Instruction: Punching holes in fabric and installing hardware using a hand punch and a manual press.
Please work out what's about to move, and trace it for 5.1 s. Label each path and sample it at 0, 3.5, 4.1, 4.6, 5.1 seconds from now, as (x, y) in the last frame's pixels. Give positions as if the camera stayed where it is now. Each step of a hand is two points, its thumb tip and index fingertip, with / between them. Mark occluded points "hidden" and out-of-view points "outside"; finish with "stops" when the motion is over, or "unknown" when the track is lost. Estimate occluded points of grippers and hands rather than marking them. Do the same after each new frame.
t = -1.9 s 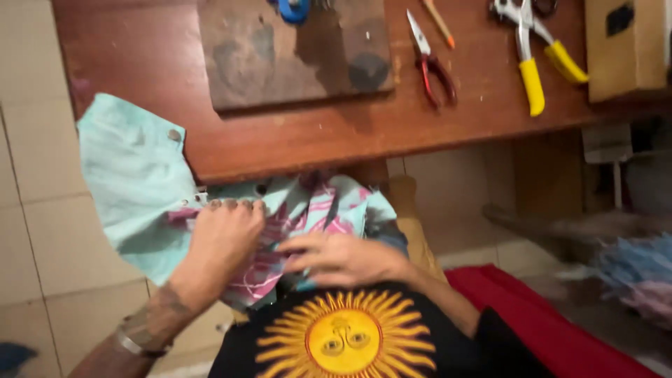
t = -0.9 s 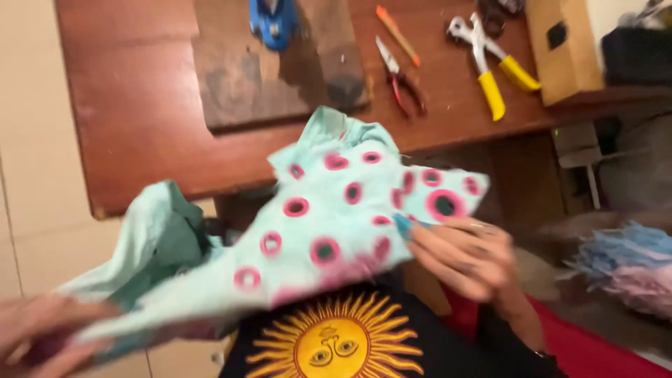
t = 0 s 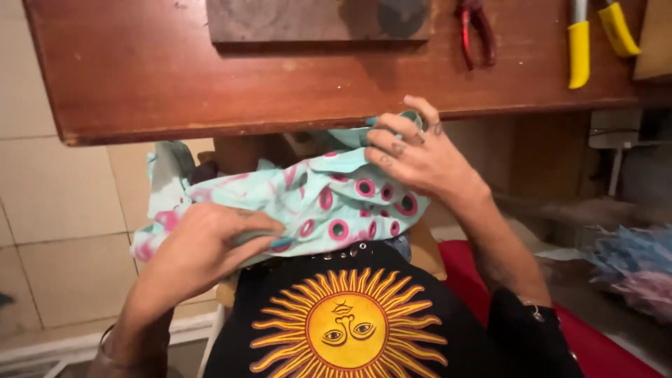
mint and pink denim garment: (289, 210) (332, 154) (310, 175) (387, 220) (336, 186)
left hand: (273, 240)/(285, 234) (280, 183)/(314, 179) (168, 196)/(168, 196) (235, 297)/(221, 279) (167, 110)/(136, 133)
right hand: (369, 150)/(365, 148) outside outside/(548, 2) outside (609, 91)/(611, 87)

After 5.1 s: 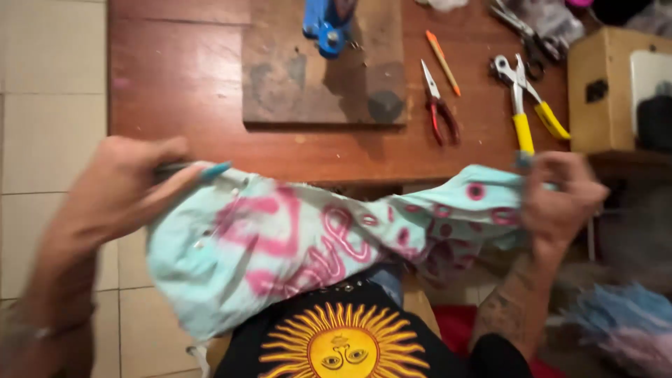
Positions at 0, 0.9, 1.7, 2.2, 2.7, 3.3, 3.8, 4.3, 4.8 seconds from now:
mint and pink denim garment: (331, 236) (314, 192) (324, 196) (350, 198) (293, 186) (277, 182) (275, 173) (238, 158) (220, 138)
blue hand press on wooden base: (326, 58) outside (327, 5) stops
red-handled needle-nose pliers: (437, 102) (437, 102) (437, 102) (437, 102) (437, 102) (437, 102) (465, 71) (454, 66) (454, 66)
left hand: (205, 174)/(178, 190) (271, 66)/(233, 70) (161, 169)/(166, 162) (167, 198)/(179, 188) (114, 119)/(100, 120) (152, 133)/(118, 129) (176, 72)/(163, 67) (192, 75)/(183, 73) (144, 85)/(95, 39)
right hand: (542, 163)/(542, 160) (399, 73)/(421, 83) (610, 166)/(624, 160) unknown

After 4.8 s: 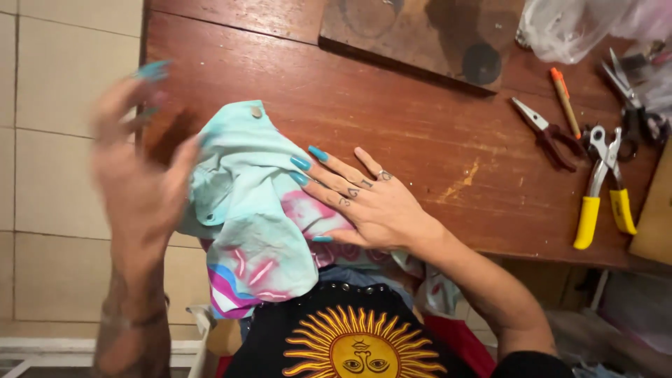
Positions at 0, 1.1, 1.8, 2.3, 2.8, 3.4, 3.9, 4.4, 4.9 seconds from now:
mint and pink denim garment: (273, 205) (254, 201) (265, 199) (277, 185) (285, 195) (285, 200) (278, 188) (272, 184) (273, 182)
orange pen: (566, 103) (566, 103) (566, 103) (566, 103) (566, 103) (568, 100) (527, 132) (355, 116) (352, 118)
left hand: (196, 132)/(148, 85) (108, 111)/(92, 67) (258, 102)/(241, 102) (300, 68)/(278, 58) (287, 67)/(279, 56) (300, 65)/(286, 68) (308, 61)/(284, 58) (308, 65)/(286, 59) (302, 64)/(284, 58)
right hand: (323, 234)/(306, 184) (327, 233)/(327, 183) (329, 230)/(324, 186) (349, 242)/(334, 201) (627, 169)/(640, 158) (567, 125)/(593, 117) (545, 121)/(543, 112) (337, 123)/(340, 126) (333, 125)/(338, 129)

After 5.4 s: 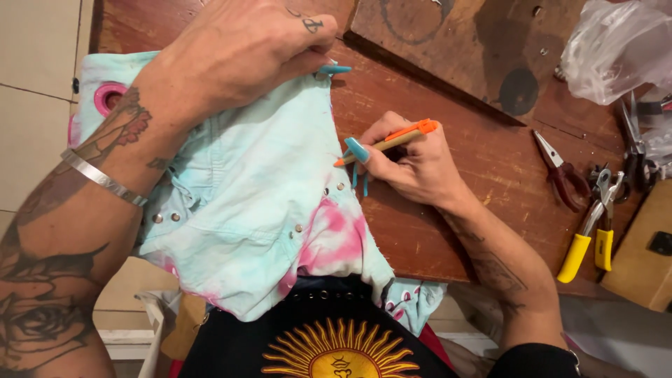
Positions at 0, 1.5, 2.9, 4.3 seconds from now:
orange pen: (385, 144) (398, 135) (381, 129) (381, 107)
left hand: (324, 57)/(303, 47) (337, 62)/(299, 50) (326, 60)/(300, 50) (327, 58)/(308, 48)
right hand: (358, 149)/(362, 151) (372, 136)/(371, 122) (350, 131)/(358, 137) (346, 107)/(355, 115)

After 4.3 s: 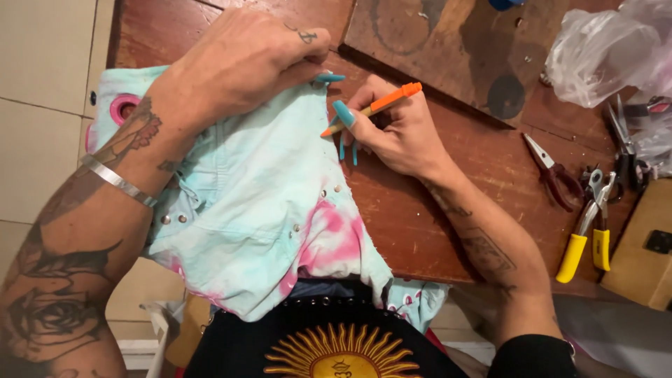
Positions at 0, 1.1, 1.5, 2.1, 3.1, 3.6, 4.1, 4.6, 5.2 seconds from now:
orange pen: (371, 110) (372, 111) (384, 86) (371, 100) (370, 102) (385, 83) (367, 83) stops
right hand: (338, 111)/(346, 119) (336, 111)/(345, 120) (359, 81)/(363, 87) (341, 100)/(348, 106) (339, 101)/(345, 106) (356, 81)/(362, 90) (337, 78)/(344, 87) stops

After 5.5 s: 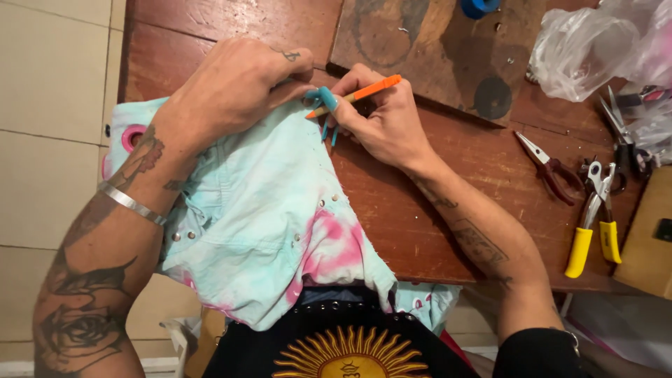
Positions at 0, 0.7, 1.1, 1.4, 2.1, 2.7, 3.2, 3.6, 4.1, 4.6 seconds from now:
mint and pink denim garment: (273, 215) (282, 212) (279, 212) (276, 213) (276, 214) (280, 211) (296, 236) (290, 242) (337, 360) outside
orange pen: (354, 98) (379, 87) (356, 98) (350, 101) (351, 101) (398, 92) (441, 171) (429, 167) stops
left hand: (312, 88)/(292, 78) (326, 76)/(275, 90) (318, 77)/(276, 88) (311, 81)/(287, 86) (312, 80)/(284, 87) (322, 79)/(277, 87) (328, 96)/(309, 103) (319, 89)/(298, 99) (250, 259)/(229, 292) (306, 325)/(296, 328)
right hand: (322, 96)/(331, 102) (359, 76)/(364, 91) (335, 97)/(340, 104) (337, 102)/(333, 105) (337, 101)/(334, 106) (382, 84)/(382, 90) (447, 186)/(449, 204) (402, 235)/(431, 217) (471, 324)/(477, 317) (576, 307)/(585, 308)

